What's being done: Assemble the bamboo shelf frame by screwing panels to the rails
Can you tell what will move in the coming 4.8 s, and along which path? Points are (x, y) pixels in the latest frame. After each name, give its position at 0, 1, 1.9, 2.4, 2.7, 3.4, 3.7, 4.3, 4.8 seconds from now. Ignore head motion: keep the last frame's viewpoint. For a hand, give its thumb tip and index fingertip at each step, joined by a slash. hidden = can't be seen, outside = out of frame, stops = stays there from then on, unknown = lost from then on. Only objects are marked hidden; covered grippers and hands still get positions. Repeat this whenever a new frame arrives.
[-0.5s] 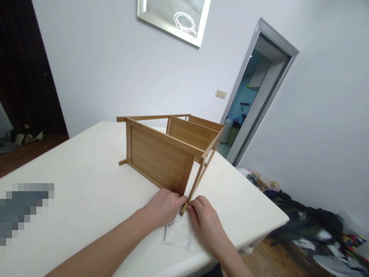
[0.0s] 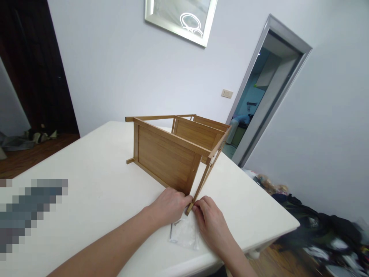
bamboo shelf frame: (180, 155) (179, 154) (179, 153) (179, 153) (178, 152) (178, 151) (178, 150) (179, 150) (179, 144)
metal hex key: (171, 230) (171, 230) (171, 230) (173, 216) (165, 219) hidden hidden (197, 189) (188, 182)
left hand: (182, 205)/(185, 205) (182, 200)/(185, 203) (183, 197)/(183, 199) (180, 197)/(183, 197) (179, 194)/(180, 195) (178, 195)/(179, 197) (180, 193)/(181, 198) (184, 200)/(183, 201) (175, 189)/(176, 192)
right hand: (196, 205)/(193, 210) (198, 205)/(194, 207) (194, 201)/(191, 204) (166, 234)/(169, 228) (170, 226)/(168, 226) (172, 219)/(166, 220) (201, 197)/(196, 199) (200, 192)/(195, 183) (181, 183)/(183, 186)

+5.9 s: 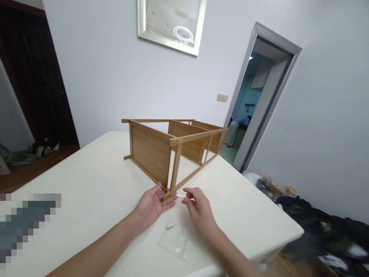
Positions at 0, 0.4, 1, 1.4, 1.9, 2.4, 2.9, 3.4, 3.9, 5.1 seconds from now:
metal hex key: (182, 196) (179, 202) (174, 205) (175, 203) (175, 203) (175, 201) (176, 202) (179, 204) stops
left hand: (164, 182)/(171, 186) (163, 185)/(169, 187) (162, 186)/(167, 190) (161, 185)/(166, 191) (161, 183)/(168, 189) (167, 195)/(171, 191) (168, 196)/(171, 194) (167, 197)/(168, 194) (168, 199)/(170, 196) (169, 197)/(172, 195)
right hand: (188, 197)/(183, 191) (187, 202)/(176, 197) (178, 205)/(173, 205) (180, 204)/(178, 209) (180, 205)/(179, 213) (179, 206)/(175, 210) (176, 204)/(178, 205) (181, 214)/(179, 209) (181, 206)/(181, 216) (186, 209)/(183, 206)

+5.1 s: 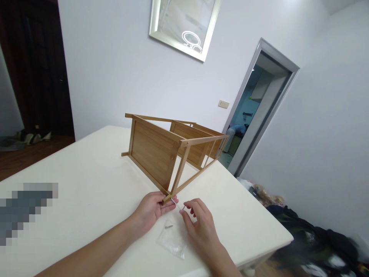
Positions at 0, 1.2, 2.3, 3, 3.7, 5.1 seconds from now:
right hand: (185, 210)/(183, 207) (187, 214)/(176, 212) (185, 212)/(178, 211) (181, 208)/(179, 212) (184, 212)/(187, 204) (184, 208)/(182, 217)

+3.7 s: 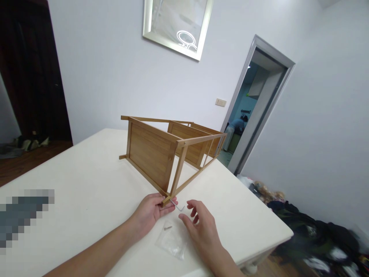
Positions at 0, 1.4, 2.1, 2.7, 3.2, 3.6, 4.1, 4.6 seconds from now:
metal hex key: (177, 207) (175, 206) (175, 205) (174, 210) (180, 204) (182, 192) (172, 161) (177, 162)
left hand: (169, 198)/(173, 197) (168, 197)/(171, 196) (168, 197)/(170, 197) (174, 200)/(171, 205) (160, 201)/(153, 211) (150, 210)/(145, 218) (158, 173)/(147, 175) (171, 163)/(175, 155)
right hand: (183, 213)/(186, 204) (183, 208)/(182, 217) (181, 207)/(181, 219) (181, 213)/(178, 218) (189, 207)/(187, 214) (189, 197)/(186, 202) (179, 168)/(178, 162) (184, 168)/(182, 164)

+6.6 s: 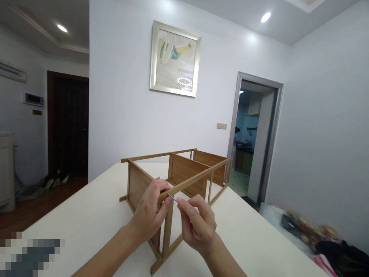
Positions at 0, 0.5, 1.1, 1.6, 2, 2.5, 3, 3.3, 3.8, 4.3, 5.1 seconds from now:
metal hex key: (174, 199) (174, 199) (174, 200) (174, 199) (174, 199) (174, 199) (172, 198) (177, 205) (188, 213) hidden hidden
left hand: (169, 197)/(172, 189) (168, 197)/(171, 189) (169, 197)/(172, 189) (169, 197)/(172, 189) (168, 197)/(172, 189) (169, 197)/(172, 189) (169, 197)/(172, 188) (170, 198)/(172, 188) (165, 198)/(167, 180) (150, 196)/(144, 178) (129, 192)/(126, 188)
right hand: (184, 208)/(178, 199) (180, 211)/(177, 204) (184, 217)/(178, 202) (181, 214)/(177, 203) (180, 212)/(178, 202) (179, 209)/(177, 204) (179, 208)/(174, 203) (187, 214)/(180, 210) (182, 212)/(183, 209) (163, 236)/(166, 231) (181, 233)/(183, 230)

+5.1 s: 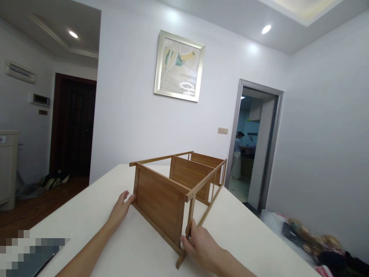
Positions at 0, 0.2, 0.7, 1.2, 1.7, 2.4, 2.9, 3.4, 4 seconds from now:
bamboo shelf frame: (178, 195) (178, 195) (175, 197) (176, 189) (177, 190) (179, 189) (178, 189) (178, 190) (205, 201)
clear plastic bag with screw: outside outside outside outside outside (93, 257) (86, 246) stops
left hand: (133, 193)/(129, 190) (137, 192)/(134, 187) (135, 190)/(136, 190) (142, 199)/(140, 203) outside (99, 258)/(102, 245) (98, 258)/(109, 235) (143, 207)/(145, 199) (183, 226)/(185, 228)
right hand: (184, 236)/(186, 233) (187, 237)/(188, 234) (195, 235)/(196, 232) (212, 218)/(215, 218) (209, 226)/(210, 229) (208, 228)/(210, 232) (209, 227)/(210, 231) (208, 230)/(204, 223) (224, 235)/(225, 243)

